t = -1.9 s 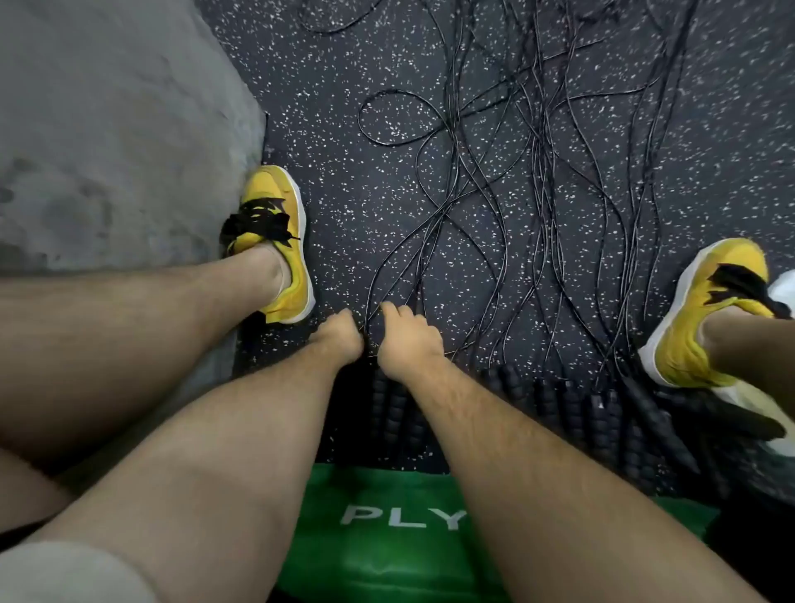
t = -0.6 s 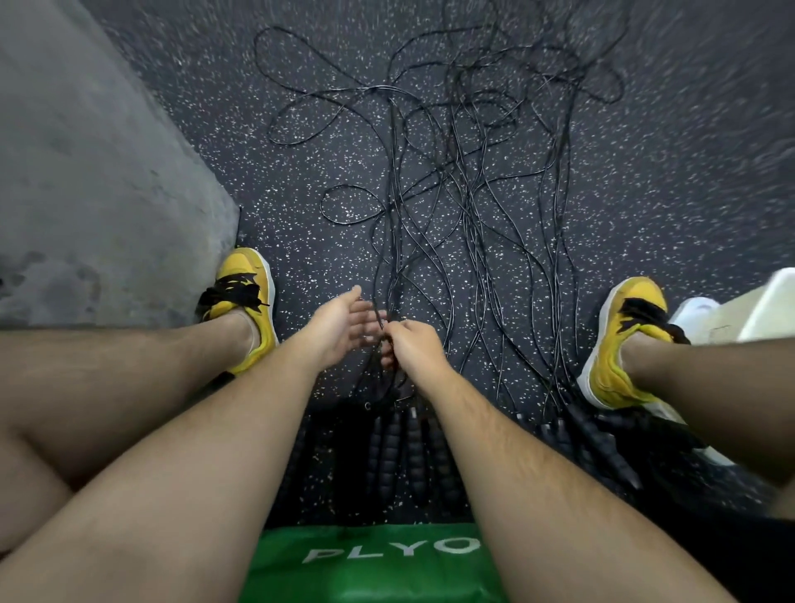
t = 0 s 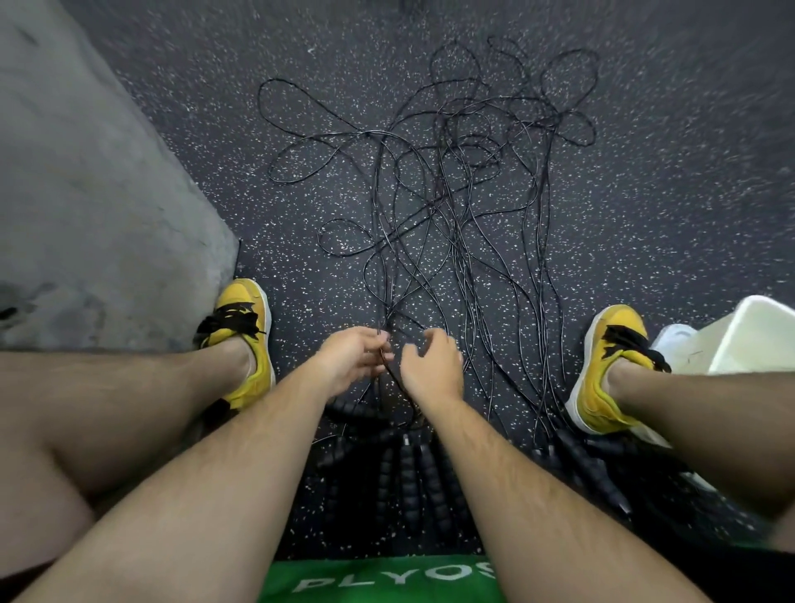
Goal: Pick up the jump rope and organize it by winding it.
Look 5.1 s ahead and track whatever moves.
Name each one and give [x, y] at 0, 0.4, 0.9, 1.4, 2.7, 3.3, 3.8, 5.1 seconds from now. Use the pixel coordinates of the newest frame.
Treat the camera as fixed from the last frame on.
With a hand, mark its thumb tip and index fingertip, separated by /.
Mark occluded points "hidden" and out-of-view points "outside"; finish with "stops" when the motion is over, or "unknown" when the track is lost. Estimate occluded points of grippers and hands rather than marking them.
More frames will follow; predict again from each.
black jump rope with foam handles: [386, 342] [376, 339] [393, 349] [399, 323] [400, 323] [368, 366] [367, 340] [429, 71]
left hand: [386, 341]/[388, 339] [359, 323]/[373, 325] [384, 385]/[400, 382] [389, 328]/[402, 328] [390, 321]/[405, 320] [366, 311]/[378, 314] [347, 301]/[360, 297] outside
right hand: [409, 345]/[419, 338] [377, 335]/[373, 345] [394, 307]/[384, 322] [412, 330]/[402, 334] [416, 316]/[416, 316] [386, 381]/[382, 385] [375, 358]/[368, 361] outside

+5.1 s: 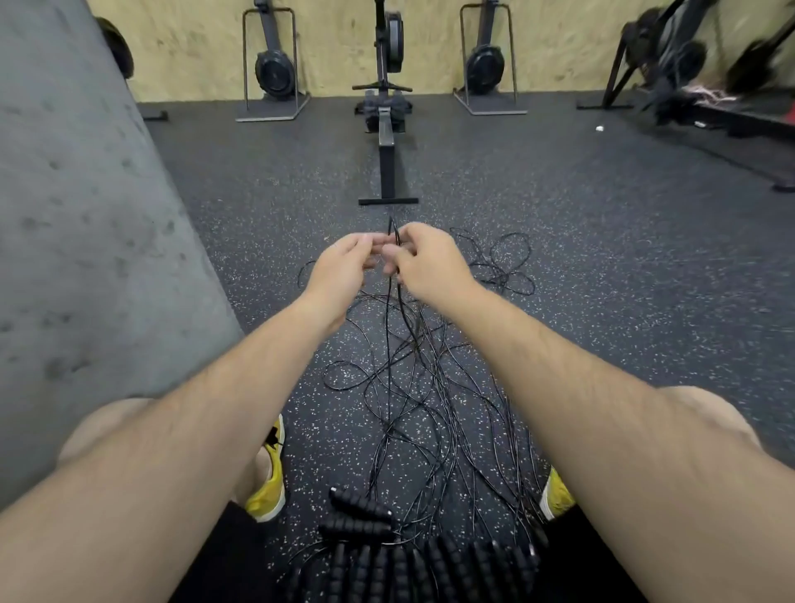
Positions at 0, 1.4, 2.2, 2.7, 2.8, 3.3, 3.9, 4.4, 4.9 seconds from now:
black jump rope with foam handles: [393, 280] [418, 260] [395, 251] [397, 270] [395, 268] [410, 274] [406, 271] [409, 278] [408, 291]
left hand: [368, 239]/[385, 239] [423, 256]/[429, 276] [374, 194]/[404, 213] [401, 244]/[403, 258] [403, 234]/[406, 248] [413, 275]/[424, 282] [405, 233]/[419, 239] [413, 217]/[421, 230] [409, 276]/[408, 279]
right hand: [388, 247]/[388, 252] [410, 185]/[404, 200] [387, 235]/[391, 236] [414, 276]/[406, 262] [396, 286]/[392, 282] [410, 223]/[411, 232] [405, 239]/[408, 250] [396, 271]/[400, 275] [418, 223]/[423, 241]

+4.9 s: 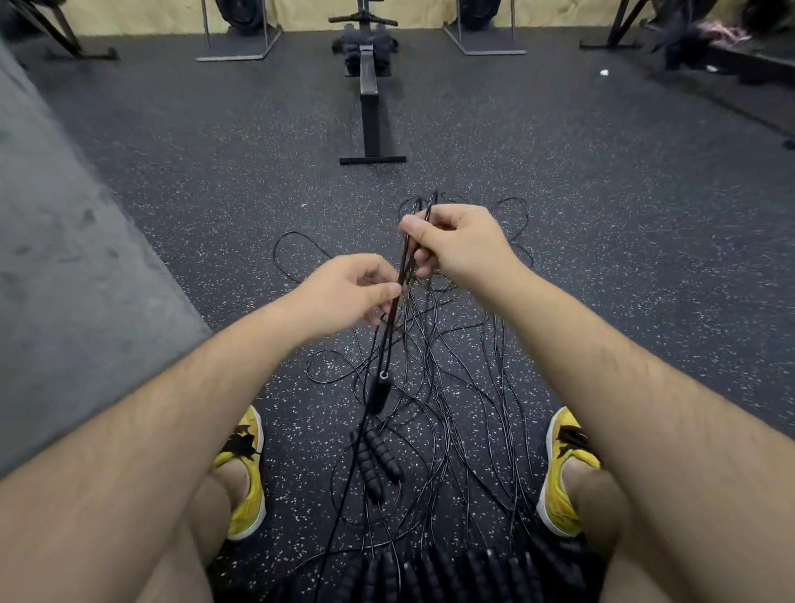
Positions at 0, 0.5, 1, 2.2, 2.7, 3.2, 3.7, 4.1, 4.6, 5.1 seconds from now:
black jump rope with foam handles: [395, 311] [391, 297] [403, 320] [399, 329] [420, 339] [409, 336] [423, 333] [414, 354] [400, 353] [402, 365]
left hand: [397, 291]/[395, 294] [399, 200]/[406, 200] [394, 337]/[399, 353] [392, 268]/[391, 275] [404, 243]/[414, 249] [422, 298]/[432, 299] [412, 266]/[428, 268] [398, 189]/[412, 190] [362, 118]/[373, 124] [412, 296]/[420, 301]
right hand: [407, 222]/[414, 243] [380, 292]/[399, 303] [413, 208]/[424, 233] [391, 237]/[394, 255] [414, 246]/[411, 242] [424, 212]/[419, 217] [476, 180]/[460, 189] [428, 235]/[431, 249] [373, 257]/[385, 272] [402, 204]/[415, 234]

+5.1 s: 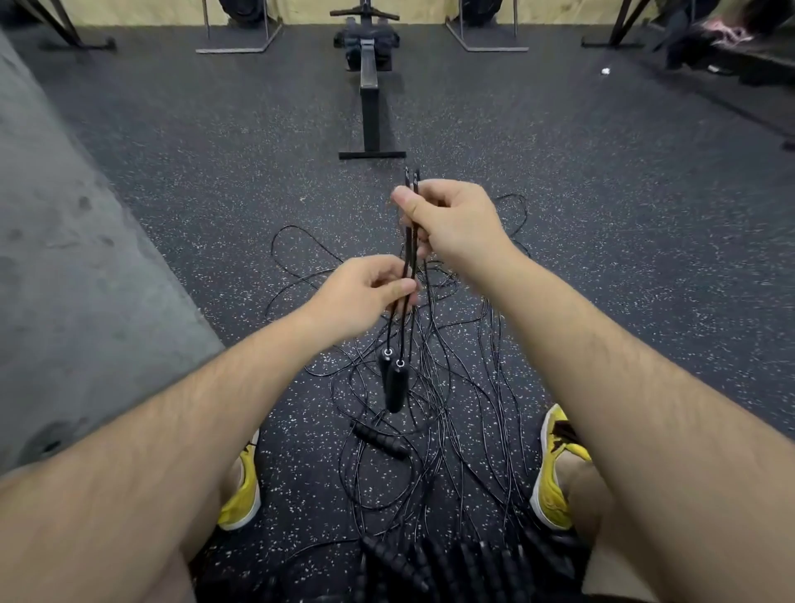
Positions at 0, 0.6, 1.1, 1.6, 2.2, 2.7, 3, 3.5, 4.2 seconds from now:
black jump rope with foam handles: [396, 354] [396, 330] [401, 319] [411, 266] [402, 267] [400, 244] [392, 214] [346, 208] [387, 247]
left hand: [407, 286]/[415, 291] [398, 230]/[414, 244] [418, 252]/[427, 273] [379, 221]/[345, 260] [384, 285]/[375, 246] [380, 265]/[370, 230] [382, 242]/[368, 212] [334, 234]/[328, 200] [402, 288]/[372, 218]
right hand: [398, 192]/[410, 223] [400, 282]/[403, 289] [410, 235]/[418, 228] [420, 310]/[429, 257] [405, 302]/[418, 246] [393, 270]/[463, 179] [308, 320]/[300, 287] [345, 275]/[356, 295] [445, 240]/[459, 259]

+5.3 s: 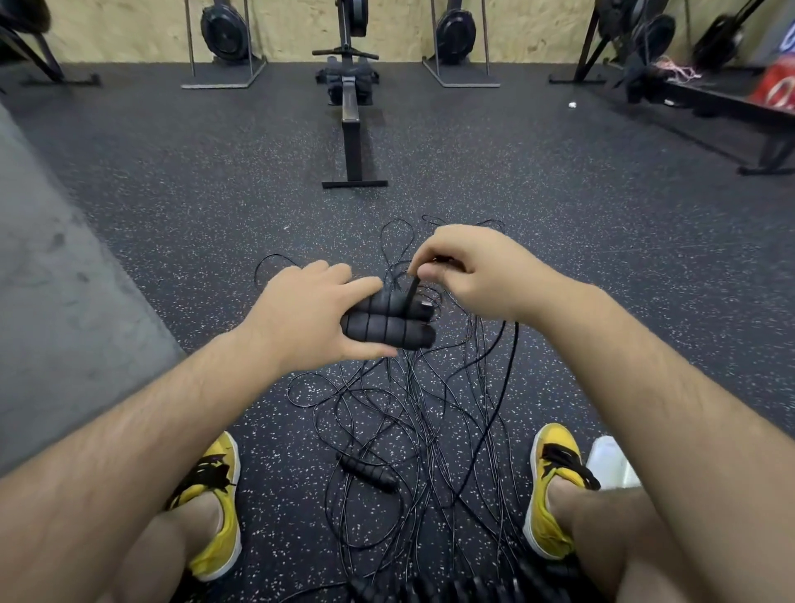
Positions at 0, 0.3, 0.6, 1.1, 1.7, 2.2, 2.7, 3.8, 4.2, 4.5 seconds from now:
black jump rope with foam handles: [379, 318] [378, 275] [370, 269] [382, 303] [391, 280] [379, 287] [410, 306] [389, 327] [346, 245] [356, 304]
left hand: [396, 350]/[368, 297] [401, 308]/[369, 251] [383, 312]/[350, 242] [373, 349]/[360, 276] [391, 324]/[383, 241] [356, 318]/[370, 257] [402, 356]/[414, 272] [359, 360]/[387, 290] [340, 286]/[324, 218] [335, 328]/[361, 272]
right hand: [423, 268]/[412, 274] [412, 302]/[405, 307] [384, 312]/[392, 339] [415, 276]/[417, 280] [414, 307]/[402, 317] [414, 299]/[427, 311] [438, 292]/[430, 313] [410, 293]/[407, 313] [365, 334]/[379, 356] [380, 283]/[397, 286]

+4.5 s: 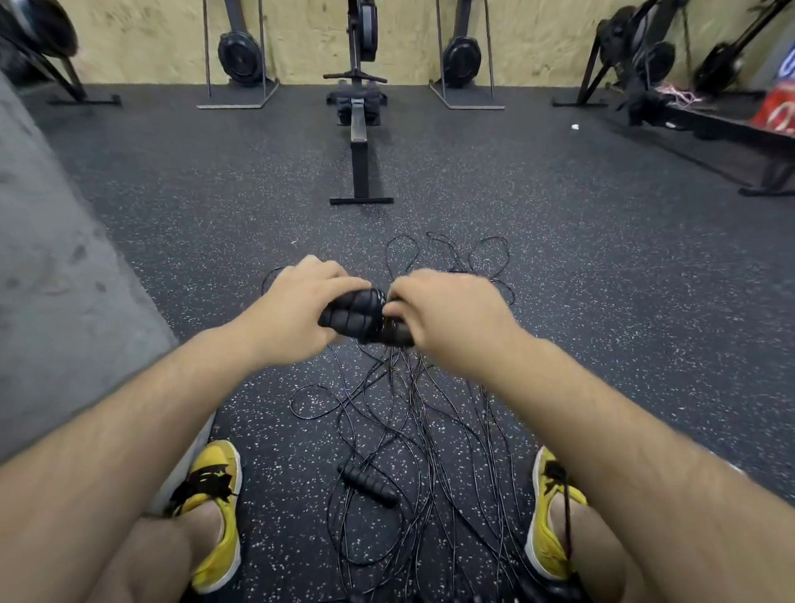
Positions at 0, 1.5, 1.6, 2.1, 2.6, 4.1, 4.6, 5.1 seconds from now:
black jump rope with foam handles: [360, 316] [398, 279] [382, 294] [415, 361] [370, 250] [363, 248] [354, 259] [314, 272]
left hand: [339, 339]/[366, 285] [377, 327]/[365, 262] [344, 318]/[358, 266] [367, 378]/[390, 325] [376, 276]/[366, 250] [366, 253]/[355, 216] [352, 260]/[355, 239] [337, 314]/[296, 244]
right hand: [383, 296]/[400, 299] [385, 326]/[384, 350] [356, 351]/[366, 368] [406, 301]/[403, 303] [387, 293]/[373, 297] [400, 274]/[393, 273] [385, 283]/[371, 242] [326, 295]/[332, 260]

